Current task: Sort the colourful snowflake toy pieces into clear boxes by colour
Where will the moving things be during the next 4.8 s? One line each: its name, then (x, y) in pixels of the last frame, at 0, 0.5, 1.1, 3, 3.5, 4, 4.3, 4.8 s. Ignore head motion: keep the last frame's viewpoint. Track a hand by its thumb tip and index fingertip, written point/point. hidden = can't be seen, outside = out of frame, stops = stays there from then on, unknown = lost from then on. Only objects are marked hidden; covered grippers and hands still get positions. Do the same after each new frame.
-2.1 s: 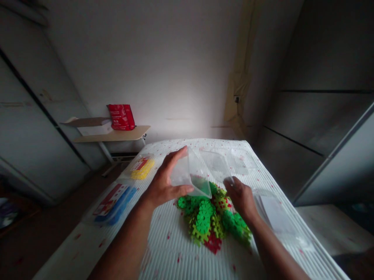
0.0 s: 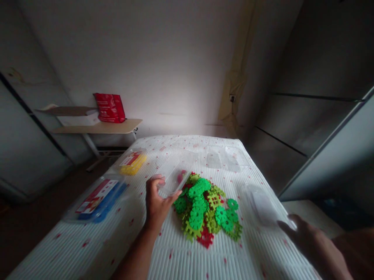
clear plastic box: (172, 177) (172, 177) (182, 155) stops
clear plastic box: (133, 165) (133, 165) (133, 165) (134, 159) (133, 165) (147, 165) (153, 177) (160, 190)
clear lid with red label: (131, 159) (131, 159) (131, 159) (131, 154) (132, 159) (147, 161) (153, 172) (160, 186)
yellow snowflake pieces: (134, 166) (134, 166) (134, 166) (139, 158) (136, 164) (149, 167) (157, 178) (162, 192)
left hand: (178, 189)/(164, 183) (176, 187)/(163, 181) (191, 160)/(184, 161) (147, 163)/(137, 156) (140, 169)/(128, 161) (152, 173)/(143, 164) (158, 187)/(150, 172) (159, 205)/(157, 184)
right hand: (281, 220)/(286, 219) (266, 205)/(274, 200) (263, 205)/(268, 198) unknown

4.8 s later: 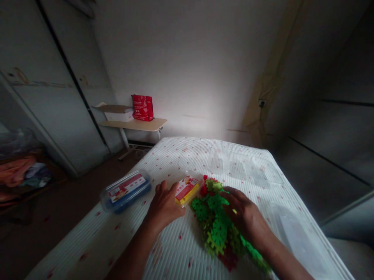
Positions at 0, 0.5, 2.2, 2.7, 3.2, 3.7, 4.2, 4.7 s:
clear plastic box: (186, 193) (179, 209) (187, 196) (197, 195) (210, 196) (209, 198) (204, 194) (182, 165)
clear lid with red label: (185, 188) (178, 202) hidden (295, 237) stops
yellow snowflake pieces: (188, 195) (179, 217) (188, 197) (199, 195) (217, 201) (217, 205) (207, 209) (207, 209)
left hand: (181, 207)/(181, 185) (174, 227)/(175, 196) (180, 207)/(171, 174) (188, 205)/(192, 174) (199, 206)/(222, 193) (200, 212)/(219, 207) (193, 209)/(211, 207) (190, 174)/(185, 161)
right hand: (226, 205)/(217, 195) (192, 209)/(191, 211) unknown

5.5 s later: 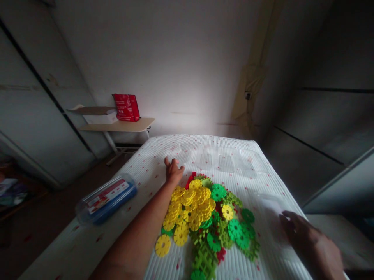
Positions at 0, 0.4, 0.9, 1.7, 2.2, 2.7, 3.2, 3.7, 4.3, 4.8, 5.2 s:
clear plastic box: (108, 201) (108, 201) (108, 201) (111, 199) (156, 204) (174, 214) (178, 210) (179, 211) (181, 211) (178, 208) (179, 208)
clear lid with red label: (106, 195) (106, 195) (106, 195) (110, 193) (156, 196) (177, 205) (179, 201) (181, 199) (182, 197) (183, 195) (184, 195)
blue snowflake pieces: (111, 206) (111, 206) (111, 206) (113, 203) (154, 210) (170, 216) (173, 216) (178, 220) (182, 217) (176, 214) (180, 213)
left hand: (182, 166)/(179, 163) (188, 165)/(184, 162) (183, 171)/(177, 158) (104, 211)/(98, 194) (145, 217)/(141, 182) (166, 227)/(159, 183) (177, 221)/(164, 181) (180, 221)/(168, 182) (164, 205)/(158, 178) (171, 197)/(172, 183) (173, 197)/(179, 187)
right hand: (284, 218)/(282, 215) (284, 218)/(282, 215) (286, 218)/(285, 217) (285, 217)/(282, 213) (195, 219)/(188, 203) (187, 231)/(182, 231) (184, 225)/(183, 220) (188, 226)/(183, 223) (212, 222)/(204, 216) (192, 238)/(189, 231) (199, 228)/(192, 229)

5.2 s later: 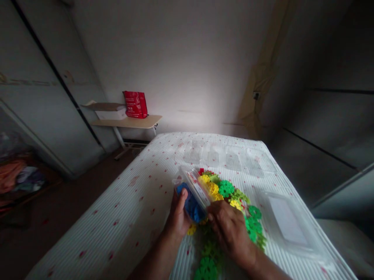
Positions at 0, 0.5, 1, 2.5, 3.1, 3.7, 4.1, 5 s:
clear plastic box: (191, 199) (192, 199) (192, 200) (206, 193) (196, 186) (187, 179) (177, 183) (174, 183)
clear lid with red label: (196, 187) (195, 187) (196, 186) (232, 178) (236, 177) (250, 177) (293, 213) (288, 221)
blue snowflake pieces: (191, 204) (194, 204) (194, 204) (205, 198) (208, 199) (212, 200) stops
left hand: (186, 189)/(189, 181) (188, 189)/(187, 178) (186, 189)/(186, 180) (203, 178)/(197, 166) unknown
right hand: (211, 217)/(205, 217) (216, 208)/(211, 213) (216, 209)/(212, 213) (239, 190)/(238, 194) (243, 188)/(241, 193) (261, 192)/(252, 189) (319, 234)/(298, 217) (305, 245)/(288, 217)

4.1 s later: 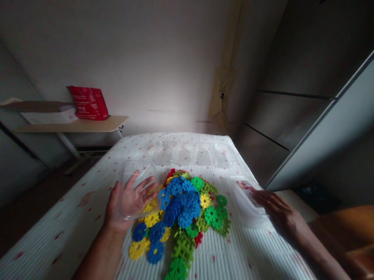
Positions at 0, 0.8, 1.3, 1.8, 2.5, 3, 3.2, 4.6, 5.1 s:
clear plastic box: (138, 191) (141, 191) (144, 198) (131, 174) (135, 163) (137, 157) (136, 156) (139, 154) (139, 154)
clear lid with red label: (248, 194) (245, 202) (245, 202) (245, 202) (245, 202) (245, 202) hidden (248, 203) (249, 204)
left hand: (124, 182)/(140, 171) (118, 181)/(140, 171) (117, 183)/(134, 175) (120, 197)/(117, 192) unknown
right hand: (265, 207)/(252, 197) (257, 219)/(244, 199) (156, 218)/(149, 213) (138, 189)/(134, 182) (173, 211)/(158, 203) (190, 217)/(179, 212) (226, 192)/(223, 186) (249, 199)/(255, 203) unknown

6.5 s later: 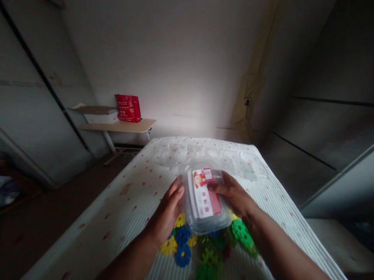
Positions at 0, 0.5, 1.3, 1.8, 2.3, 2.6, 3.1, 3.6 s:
clear lid with red label: (206, 194) (163, 196) (140, 193) (130, 192) stops
yellow snowflake pieces: (177, 222) (177, 222) (177, 222) (177, 222) (177, 222) (177, 222) (182, 200) (182, 198)
blue snowflake pieces: (184, 241) (184, 241) (184, 241) (184, 241) (184, 241) (184, 241) (210, 207) (213, 205)
green and red snowflake pieces: (224, 243) (224, 243) (224, 243) (224, 243) (224, 243) (224, 243) (230, 232) (230, 233)
left hand: (182, 187)/(185, 175) (159, 189)/(159, 181) unknown
right hand: (211, 187)/(210, 175) (165, 188)/(171, 177) (180, 195)/(183, 175) (224, 200)/(219, 184) (266, 206)/(257, 196) (265, 219)/(259, 206) (233, 205)/(234, 192) (220, 205)/(223, 187)

